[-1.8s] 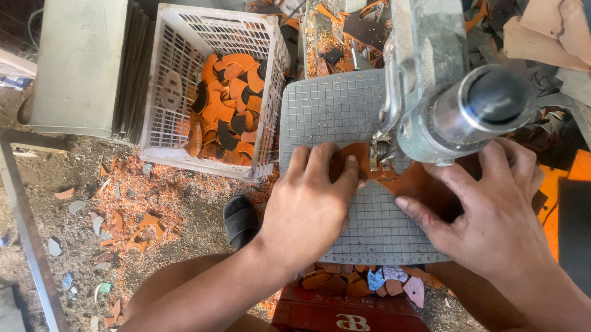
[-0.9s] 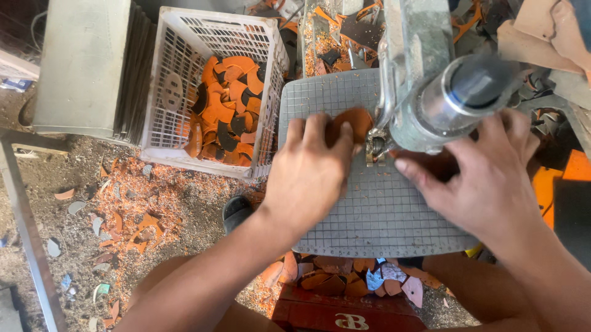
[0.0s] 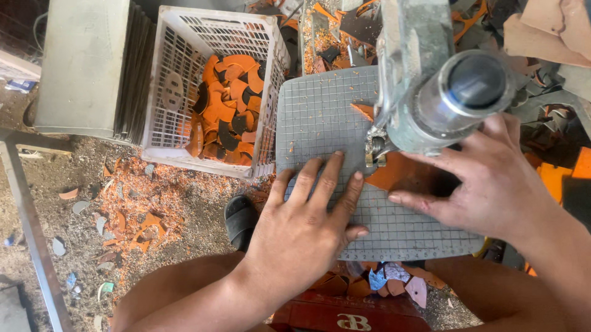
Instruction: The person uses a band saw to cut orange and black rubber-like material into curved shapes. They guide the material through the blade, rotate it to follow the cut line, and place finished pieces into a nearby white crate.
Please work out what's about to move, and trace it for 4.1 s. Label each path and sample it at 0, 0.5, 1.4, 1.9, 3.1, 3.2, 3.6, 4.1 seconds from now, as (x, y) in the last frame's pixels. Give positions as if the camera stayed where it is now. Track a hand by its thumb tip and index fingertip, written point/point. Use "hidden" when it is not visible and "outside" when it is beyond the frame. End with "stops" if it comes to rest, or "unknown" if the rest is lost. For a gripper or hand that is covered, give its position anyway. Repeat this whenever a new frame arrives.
orange and black rubber sheet: (416, 175) (412, 166) (414, 170) (421, 176) (421, 190) (418, 202) (386, 223) (380, 216)
left hand: (364, 231)/(355, 177) (366, 219)/(356, 169) (367, 212)/(348, 154) (368, 203)/(349, 150) (336, 116)/(325, 62) (333, 130)/(317, 82) (379, 286)/(345, 199) (377, 273)/(343, 195)
right hand: (398, 208)/(404, 154) (401, 193)/(408, 144) (387, 185)/(412, 155) (399, 193)/(419, 152) (381, 200)/(435, 148) (420, 230)/(457, 187) (430, 283)/(417, 227) (435, 253)/(416, 217)

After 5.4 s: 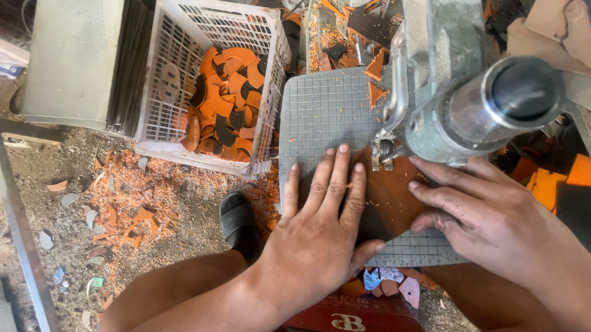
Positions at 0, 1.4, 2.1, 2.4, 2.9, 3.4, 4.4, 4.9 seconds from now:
orange and black rubber sheet: (386, 194) (370, 150) (365, 122) (364, 108) (374, 100) (376, 98) (330, 179) (335, 188)
small orange and black rubber piece: hidden hidden hidden hidden hidden hidden (397, 193) (392, 181)
left hand: (381, 244)/(356, 166) (358, 199)/(351, 118) (347, 167)/(359, 110) (347, 149)/(366, 103) (355, 134)/(372, 88) (352, 125)/(379, 106) (341, 232)/(343, 167) (364, 233)/(344, 172)
right hand: (441, 224)/(423, 190) (400, 192)/(410, 163) (403, 192)/(411, 163) (403, 196)/(410, 164) (433, 189)/(424, 181) (412, 194)/(427, 163) (416, 224)/(405, 198) (411, 208)/(403, 185)

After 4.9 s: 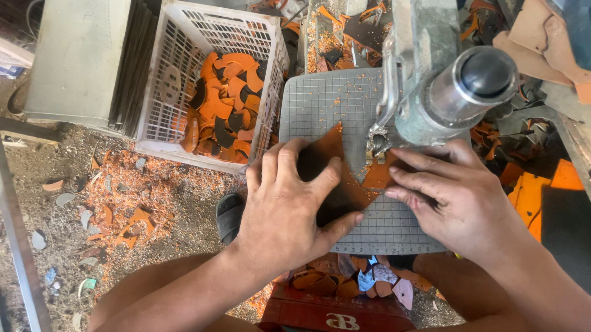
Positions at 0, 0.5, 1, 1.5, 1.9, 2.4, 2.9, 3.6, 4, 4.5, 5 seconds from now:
orange and black rubber sheet: (330, 177) (329, 172) (331, 172) (328, 168) (326, 159) (326, 151) (331, 161) (335, 146) (333, 132) stops
small orange and black rubber piece: (383, 172) (382, 170) (382, 170) (379, 167) (382, 158) (392, 150) (396, 158) (396, 155) (394, 153) (395, 151) (393, 146)
left hand: (356, 219)/(338, 162) (359, 214)/(341, 160) (359, 214)/(341, 160) (361, 205)/(338, 155) (361, 197)/(337, 146) (361, 186)/(340, 139) (357, 207)/(344, 146) (295, 187)/(318, 151) (293, 167)/(321, 137) (291, 160)/(321, 128) (299, 173)/(309, 138)
right hand: (401, 198)/(393, 176) (401, 193)/(395, 167) (406, 196)/(395, 175) (401, 186)/(390, 173) (403, 170)/(395, 152) (404, 165)/(394, 155) (409, 180)/(408, 163) (398, 183)/(390, 167) (389, 174)/(389, 161) (396, 165)/(390, 154) (403, 155)/(399, 150)

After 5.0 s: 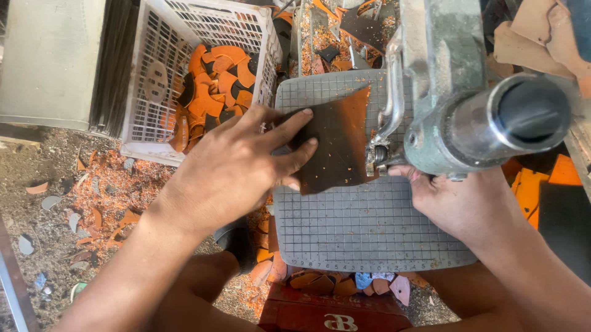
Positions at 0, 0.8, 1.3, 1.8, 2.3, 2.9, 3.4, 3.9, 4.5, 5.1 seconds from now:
orange and black rubber sheet: (331, 145) (329, 159) (330, 175) (326, 179) (351, 215) (373, 228) (374, 224) (377, 219) (387, 199) (391, 188)
small orange and black rubber piece: (397, 157) (397, 144) (398, 145) hidden hidden hidden hidden hidden hidden hidden
left hand: (297, 188)/(307, 150) (317, 219)/(304, 168) (338, 230)/(309, 183) (347, 254)/(308, 216) (320, 237)/(304, 188) (329, 262)/(326, 217) (331, 255)/(327, 208) (332, 244)/(327, 200) (344, 234)/(334, 192) (347, 217)/(338, 178)
right hand: (407, 166)/(404, 161) (413, 137)/(411, 140) (410, 141)/(402, 135) (442, 141)/(444, 131) (379, 278)/(393, 230) (382, 303)/(394, 230) (381, 293)/(392, 227) (382, 282)/(392, 215) (401, 264)/(395, 203) (415, 234)/(408, 190)

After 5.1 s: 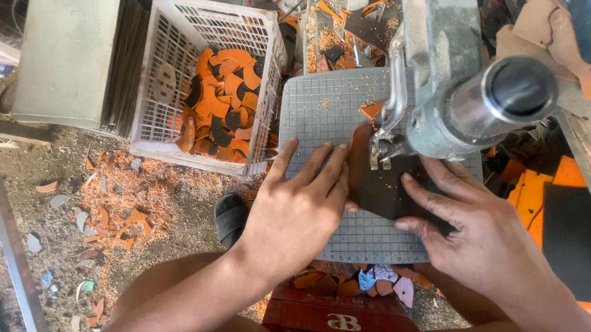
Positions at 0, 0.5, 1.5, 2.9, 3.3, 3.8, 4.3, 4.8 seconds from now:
orange and black rubber sheet: (390, 180) (390, 167) (370, 131) (344, 122) (339, 130) (330, 132) (332, 124) (329, 116)
curved dark rubber piece: hidden hidden hidden hidden hidden (361, 178) (356, 168) (354, 155)
left hand: (347, 208)/(338, 169) (350, 200)/(336, 166) (366, 182)/(333, 151) (337, 174)/(326, 144) (350, 187)/(338, 141) (366, 191)/(335, 152) (357, 189)/(336, 151) (354, 172)/(340, 140)
right hand: (414, 226)/(407, 183) (415, 208)/(412, 172) (432, 153)/(418, 152) (408, 116)/(408, 104) (401, 114)/(407, 101) (399, 201)/(393, 181) (411, 193)/(395, 175) (409, 172)/(394, 152)

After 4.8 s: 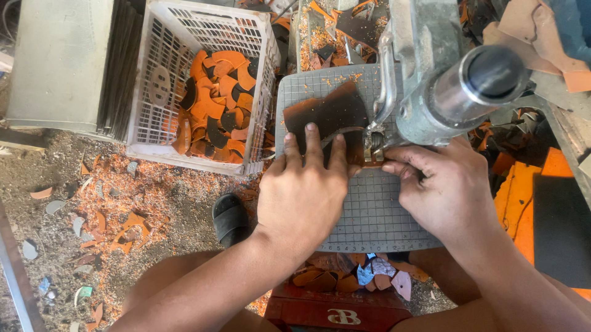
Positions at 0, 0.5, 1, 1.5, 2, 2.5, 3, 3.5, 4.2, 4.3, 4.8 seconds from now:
orange and black rubber sheet: (325, 113) (323, 108) (345, 73) (426, 179) (426, 179) (430, 207) (417, 194) (422, 186) (442, 170) (454, 163) (451, 164)
curved dark rubber piece: (351, 149) (349, 140) (353, 116) (366, 219) (345, 190) (349, 208) hidden hidden hidden hidden hidden
left hand: (351, 166)/(336, 136) (349, 159)/(333, 130) (344, 137)/(336, 104) (368, 252)/(353, 215) (347, 205)/(365, 200) (363, 243)/(367, 219) (344, 234)/(369, 204) (360, 260)/(377, 205) (376, 280)/(389, 209) (372, 277)/(391, 208) (370, 274)/(403, 208)
right hand: (404, 165)/(389, 146) (409, 154)/(396, 148) (408, 147)/(408, 138) (383, 280)/(379, 242) (434, 181)/(447, 146) (468, 222)/(432, 194) (429, 236)/(410, 178) (432, 214)/(416, 151) (439, 186)/(456, 125) (455, 190)/(461, 121) (464, 193)/(480, 119)

